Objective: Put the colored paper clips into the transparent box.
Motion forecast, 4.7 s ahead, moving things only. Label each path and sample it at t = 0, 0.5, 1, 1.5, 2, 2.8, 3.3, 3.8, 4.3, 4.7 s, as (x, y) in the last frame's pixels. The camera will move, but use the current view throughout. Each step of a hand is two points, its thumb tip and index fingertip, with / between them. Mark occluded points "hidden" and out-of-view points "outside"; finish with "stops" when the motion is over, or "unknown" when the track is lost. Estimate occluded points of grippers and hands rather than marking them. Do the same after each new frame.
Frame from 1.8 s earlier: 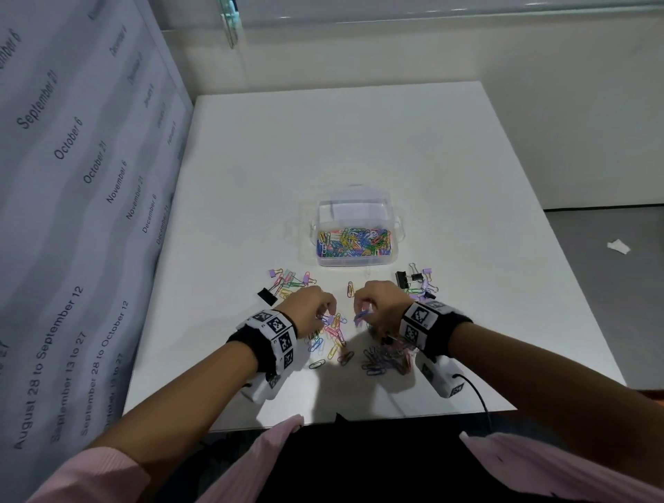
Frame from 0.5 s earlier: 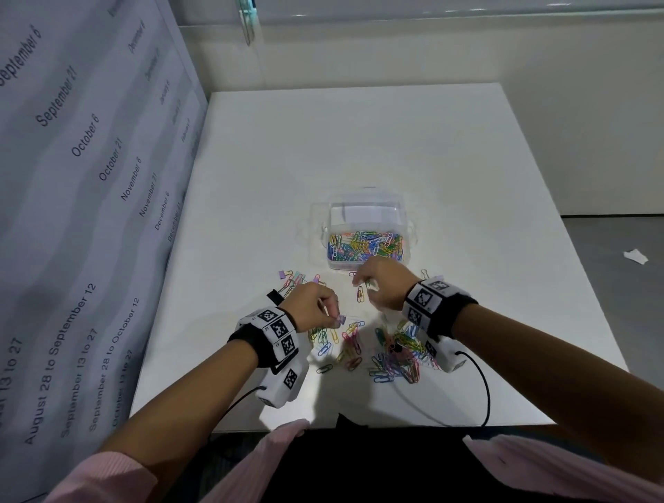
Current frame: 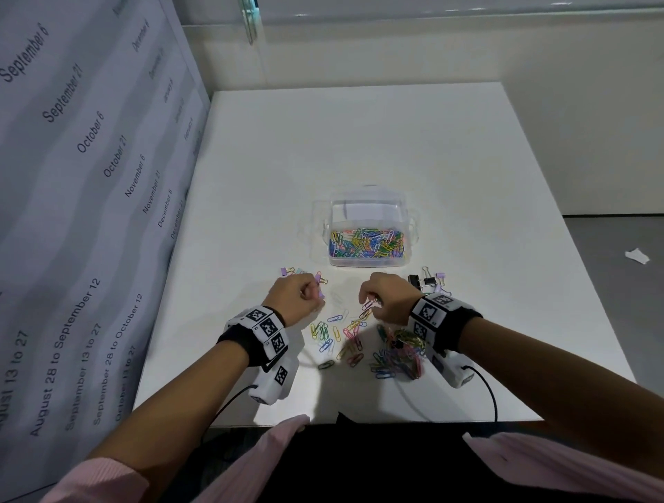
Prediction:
small purple binder clip: (320, 296) (310, 300) (301, 305) stops
bunch of colored paper clips: (330, 332) (329, 331) (366, 313) (350, 268) (353, 243) hidden hidden hidden hidden hidden
bunch of colored paper clips: hidden hidden hidden (368, 326) (368, 326) (368, 326) (369, 322) (355, 310) (355, 243) (352, 236)
bunch of colored paper clips: hidden hidden hidden hidden hidden hidden hidden (390, 307) (385, 316) (390, 271)
left hand: (321, 301)/(315, 301) (325, 352)/(330, 309) (359, 319)/(359, 304) (351, 272)/(356, 270) (347, 243)/(358, 237) (363, 348)/(366, 297) (360, 333)/(366, 310) (355, 312)/(356, 306) (355, 246)/(359, 242) (339, 239)/(349, 231)
right hand: (376, 308)/(363, 302) (382, 328)/(377, 288) (368, 319)/(367, 310) (371, 331)/(371, 298) (388, 307)/(377, 302) (386, 303)/(382, 286) (378, 335)/(372, 314) (381, 320)/(384, 298) (386, 325)/(379, 324) (396, 274)/(384, 277)

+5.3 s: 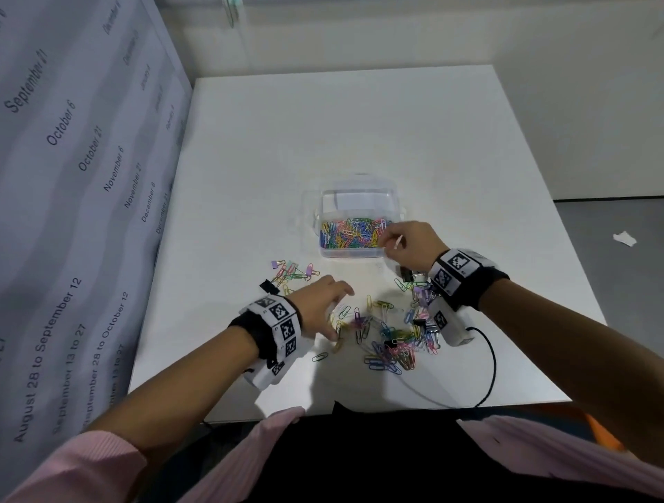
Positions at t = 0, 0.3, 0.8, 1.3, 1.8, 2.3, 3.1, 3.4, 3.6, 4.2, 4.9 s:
small black binder clip: (390, 343) (390, 343) (390, 333) (389, 324) (384, 305) (318, 294) (308, 293) stops
bunch of colored paper clips: (399, 347) (399, 347) (399, 347) (399, 347) (414, 334) (400, 323) (378, 227) (374, 234) hidden hidden hidden
bunch of colored paper clips: hidden hidden hidden hidden hidden (366, 318) (366, 318) (375, 315) (373, 314) (347, 302) (339, 239)
bunch of colored paper clips: hidden hidden hidden hidden hidden (383, 355) (383, 355) (383, 355) (383, 355) (377, 336) (378, 236)
left hand: (339, 339)/(352, 293) (337, 349)/(358, 308) (366, 325)/(375, 304) (392, 326)/(385, 313) (392, 314)/(387, 303) (320, 302)/(324, 296) (362, 333)/(363, 288) (374, 338)/(380, 287) (369, 326)/(377, 304) (338, 301)/(352, 300) (334, 239)/(345, 237)
right hand: (391, 242)/(380, 245) (395, 329)/(391, 322) (395, 317)/(385, 314) (413, 324)/(405, 325) (409, 362)/(393, 310) (395, 343)/(393, 327) (385, 218)/(373, 221) (396, 231)/(378, 236) (395, 255)/(381, 257) (374, 364)/(369, 318) (375, 244)/(372, 243)

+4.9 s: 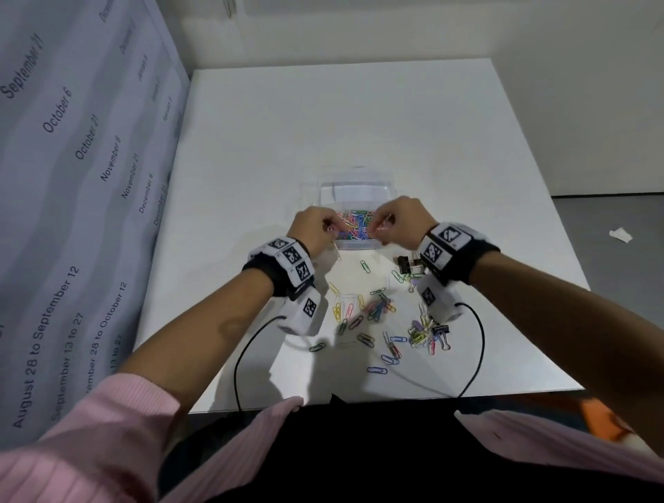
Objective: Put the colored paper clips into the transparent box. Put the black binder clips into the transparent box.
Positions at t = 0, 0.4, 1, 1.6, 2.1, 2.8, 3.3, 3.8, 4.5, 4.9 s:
mint green binder clip: hidden hidden hidden hidden (282, 265) (297, 264) (300, 259) (297, 260) stops
left hand: (332, 231)/(343, 229) (322, 220)/(337, 218) (302, 273)/(309, 259) (284, 268)/(289, 252) (284, 275)/(283, 261) (288, 257)/(291, 258) (305, 260)/(301, 255) (314, 226)/(313, 230) (282, 280)/(285, 272) (281, 304)/(282, 290)
right hand: (373, 235)/(369, 234) (376, 226)/(364, 229) (367, 300)/(355, 294) (331, 271)/(304, 253) (354, 278)/(337, 270) (358, 286)/(356, 290) (347, 301)/(346, 294) (357, 305)/(351, 299) (350, 292)/(341, 287) (321, 291)/(300, 285)

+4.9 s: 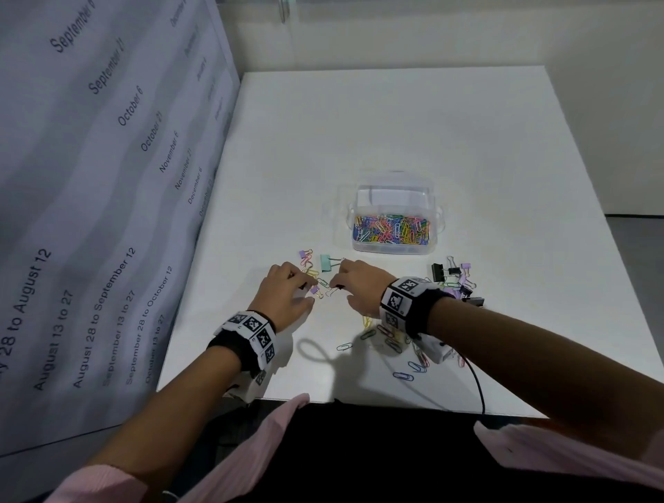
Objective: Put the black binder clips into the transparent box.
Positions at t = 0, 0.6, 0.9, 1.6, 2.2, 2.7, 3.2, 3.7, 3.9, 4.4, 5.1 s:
bunch of colored paper clips: hidden hidden hidden hidden (379, 325) (383, 324) (403, 318) (415, 285) (421, 232) (414, 231) hidden
bunch of colored paper clips: hidden hidden hidden hidden hidden hidden (376, 326) (388, 309) (381, 306) (382, 227) hidden
left hand: (312, 300)/(314, 287) (286, 291)/(293, 282) (287, 283)/(290, 268) (338, 306)/(343, 301) (342, 320)/(341, 297) (339, 297)/(334, 276) (372, 346)/(381, 303) (381, 309)/(385, 303) (376, 300)/(381, 301) (377, 230)/(381, 231) (381, 292)/(387, 274)
right hand: (352, 291)/(331, 284) (341, 283)/(322, 279) (332, 293)/(310, 284) (379, 310)/(363, 310) (376, 307)/(362, 284) (398, 320)/(378, 321) (409, 337)/(398, 301) (416, 283)/(409, 282) (420, 237)/(413, 233) (427, 260)/(410, 263) (400, 321)/(385, 308)

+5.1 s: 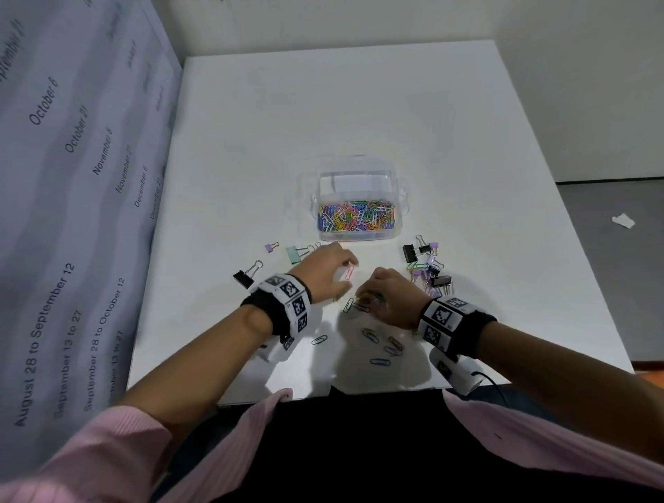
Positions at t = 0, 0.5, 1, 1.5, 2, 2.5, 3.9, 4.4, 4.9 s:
black binder clip: hidden hidden hidden hidden hidden hidden hidden (444, 280) (467, 280)
bunch of colored paper clips: (365, 302) (360, 310) (366, 305) (354, 293) (352, 213) hidden hidden hidden hidden
bunch of colored paper clips: hidden hidden (378, 303) (389, 263) (374, 224) hidden hidden hidden hidden
bunch of colored paper clips: hidden hidden hidden hidden (380, 291) hidden (381, 306) stops
left hand: (351, 281)/(355, 261) (324, 360)/(351, 300) (362, 321)/(359, 297) (353, 295)/(352, 291) (349, 212)/(349, 211) (342, 231)/(350, 230) (378, 321)/(380, 291) (391, 337)/(413, 306) (371, 321)/(382, 284)
right hand: (372, 308)/(357, 295) (403, 368)/(366, 292) (379, 330)/(366, 298) (387, 265)/(381, 265) (383, 231)/(372, 230) (371, 303)/(359, 298) (401, 314)/(399, 305) (431, 291)/(429, 287) (403, 317)/(397, 283)

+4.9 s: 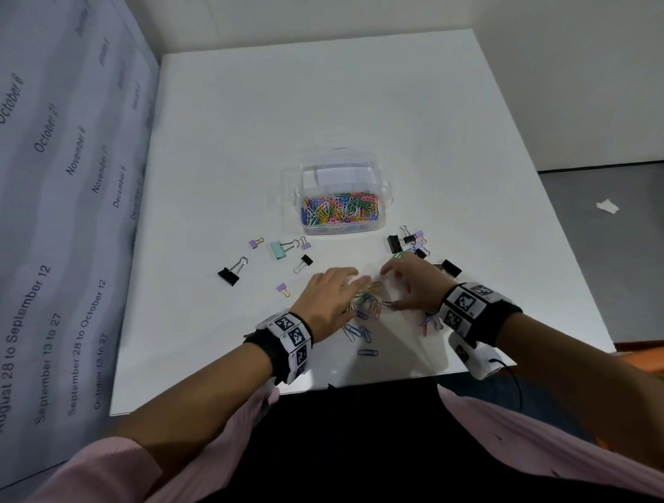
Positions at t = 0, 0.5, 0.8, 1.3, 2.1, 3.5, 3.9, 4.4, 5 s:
bunch of colored paper clips: (366, 301) (352, 297) (339, 281) (330, 202) hidden hidden hidden hidden hidden
bunch of colored paper clips: hidden hidden (368, 288) (370, 270) (368, 214) hidden hidden hidden hidden
bunch of colored paper clips: hidden hidden hidden (361, 302) (361, 302) (357, 302) (356, 303) (343, 239) (320, 202)
left hand: (358, 313)/(368, 276) (348, 310)/(346, 287) (335, 279)/(336, 278) (327, 199)/(331, 196) (328, 278)/(334, 255) (351, 317)/(354, 287) (347, 300)/(353, 297) (340, 239)/(338, 235) (302, 206)/(321, 194)
right hand: (389, 308)/(383, 275) (373, 299)/(368, 294) (367, 308)/(361, 280) (375, 274)/(367, 272) (379, 221)/(366, 222) (363, 323)/(362, 292) (375, 292)/(367, 290) (375, 315)/(370, 302) (370, 242)/(361, 244)

